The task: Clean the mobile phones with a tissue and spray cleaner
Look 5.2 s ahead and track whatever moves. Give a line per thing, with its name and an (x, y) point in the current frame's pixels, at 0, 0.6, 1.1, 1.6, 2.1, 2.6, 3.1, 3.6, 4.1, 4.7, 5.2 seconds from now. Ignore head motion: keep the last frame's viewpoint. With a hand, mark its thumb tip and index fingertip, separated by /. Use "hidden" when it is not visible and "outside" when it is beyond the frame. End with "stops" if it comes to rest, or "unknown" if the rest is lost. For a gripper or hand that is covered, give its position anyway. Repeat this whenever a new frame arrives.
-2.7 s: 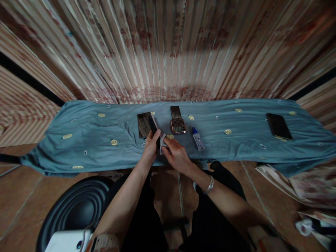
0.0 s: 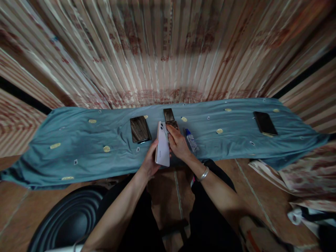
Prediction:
lavender smartphone: (163, 144) (156, 139) (153, 137) (148, 135) (153, 133) (163, 138) (164, 139) (162, 139) (171, 144) stops
white tissue: (165, 127) (161, 133) (161, 136) (160, 139) (160, 143) (164, 134) (162, 133) (161, 134) (169, 126) (170, 128) (173, 130)
left hand: (159, 138)/(165, 140) (153, 136)/(158, 134) (149, 134)/(157, 132) (145, 130)/(152, 131) (151, 130)/(157, 134) (166, 137)/(168, 135) (167, 139)/(169, 137) (166, 139)/(167, 135) (175, 145)/(171, 137) (175, 145)/(172, 138) (174, 145)/(174, 142)
right hand: (169, 135)/(163, 126) (163, 142)/(156, 133) (163, 148)/(153, 139) (159, 152)/(149, 146) (162, 149)/(155, 141) (167, 139)/(160, 133) (168, 138)/(159, 131) (167, 140)/(158, 133) (172, 133)/(166, 125) (173, 133)/(167, 128) (176, 132)/(169, 130)

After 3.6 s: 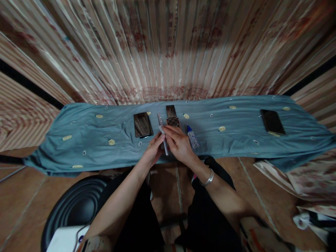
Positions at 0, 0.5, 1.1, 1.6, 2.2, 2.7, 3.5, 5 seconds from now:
lavender smartphone: (163, 134) (171, 139) (171, 140) (171, 140) (171, 141) (171, 142) (173, 144) (169, 141)
white tissue: (161, 130) (169, 121) (171, 124) (173, 126) (174, 125) (175, 124) (174, 121) (172, 125)
left hand: (166, 134)/(167, 131) (174, 140)/(172, 133) (174, 140)/(172, 134) (173, 140)/(174, 138) (173, 140)/(174, 141) (173, 140)/(176, 143) (174, 141)/(178, 144) (163, 135)/(172, 137)
right hand: (167, 135)/(158, 128) (172, 128)/(166, 121) (173, 128)/(167, 124) (176, 128)/(169, 126) (176, 128)/(169, 125) (177, 126)/(171, 124) (179, 127)/(171, 121) (176, 131)/(167, 125)

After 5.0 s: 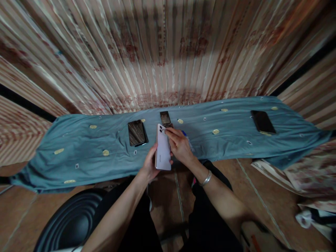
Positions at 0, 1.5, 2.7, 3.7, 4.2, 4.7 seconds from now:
lavender smartphone: (163, 148) (163, 145) (157, 152) (157, 147) (150, 146) (150, 145)
white tissue: (166, 132) (164, 139) (156, 147) (156, 162) (154, 163) (167, 154)
left hand: (158, 143)/(166, 143) (159, 141)/(164, 141) (154, 147)/(159, 148) (154, 143)/(159, 147) (144, 142)/(153, 144) (142, 141)/(152, 141)
right hand: (170, 138)/(161, 132) (167, 146)/(159, 140) (160, 154)/(151, 149) (157, 168)/(151, 162) (161, 168)/(151, 165) (171, 158)/(163, 156)

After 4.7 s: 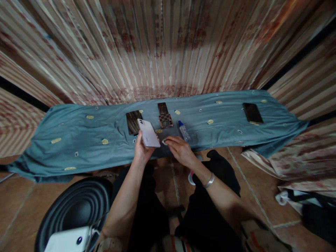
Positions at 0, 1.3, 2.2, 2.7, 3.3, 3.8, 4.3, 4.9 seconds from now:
lavender smartphone: (149, 134) (168, 144) (167, 144) (167, 143) (161, 140) (163, 141) (165, 141) (158, 136)
white tissue: (165, 141) (169, 124) (172, 126) (170, 126) (165, 132) (164, 132) (164, 131) (157, 143)
left hand: (141, 129)/(150, 129) (166, 141)/(169, 143) (165, 141)/(169, 144) (165, 140)/(169, 143) (158, 137)/(162, 137) (161, 138)/(164, 138) (164, 139)/(168, 138) (156, 135)/(160, 135)
right hand: (169, 144)/(162, 143) (173, 130)/(167, 124) (176, 130)/(169, 127) (174, 131)/(167, 127) (170, 138)/(162, 133) (169, 138)/(161, 134) (168, 137)/(159, 132) (163, 148)/(153, 144)

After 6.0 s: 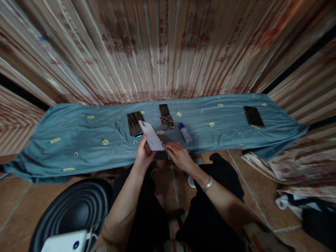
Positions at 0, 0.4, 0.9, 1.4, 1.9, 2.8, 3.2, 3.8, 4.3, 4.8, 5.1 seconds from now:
lavender smartphone: (152, 137) (154, 137) (163, 142) (167, 147) (169, 149) (163, 140) (157, 138) (165, 144) (167, 148) (163, 145) (161, 144)
white tissue: (164, 146) (166, 157) (170, 150) (175, 137) (173, 131) (159, 149) (156, 161) (177, 135) (173, 130) (172, 133) (170, 135)
left hand: (146, 133)/(153, 134) (151, 135)/(155, 135) (164, 143)/(165, 143) (168, 148)/(169, 142) (173, 149)/(171, 145) (160, 139)/(164, 143) (157, 139)/(161, 142) (161, 140)/(171, 144) (165, 144)/(174, 148) (159, 142)/(170, 144) (156, 140)/(169, 143)
right hand: (166, 150)/(162, 148) (164, 148)/(163, 146) (167, 142)/(167, 141) (172, 131)/(172, 128) (178, 133)/(170, 129) (167, 152)/(156, 150) (163, 164)/(151, 164) (180, 133)/(175, 130) (176, 133)/(169, 129) (177, 136)/(168, 133) (175, 137)/(167, 134)

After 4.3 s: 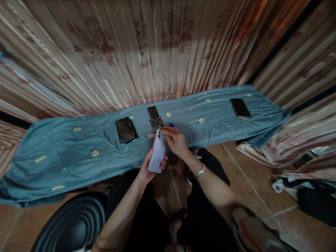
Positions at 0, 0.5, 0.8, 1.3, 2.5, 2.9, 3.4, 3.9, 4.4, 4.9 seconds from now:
lavender smartphone: (157, 152) (153, 150) (151, 149) (157, 152) stops
white tissue: (162, 132) (162, 135) (160, 138) (162, 134) (159, 135) (160, 136) (162, 138) (162, 139) (158, 141) (159, 133)
left hand: (154, 149)/(165, 150) (147, 147)/(161, 147) (144, 146)/(159, 146) (154, 149)/(164, 150) (157, 148)/(164, 152) (156, 148)/(164, 151) (156, 148)/(164, 151) (153, 147)/(162, 149) (153, 146)/(161, 151) (157, 147)/(164, 153)
right hand: (166, 135)/(158, 132) (167, 138)/(158, 135) (165, 139)/(157, 137) (167, 136)/(159, 134) (163, 141)/(155, 140) (165, 139)/(156, 138) (167, 140)/(158, 138) (166, 141)/(158, 139) (163, 144)/(154, 142) (163, 141)/(154, 137)

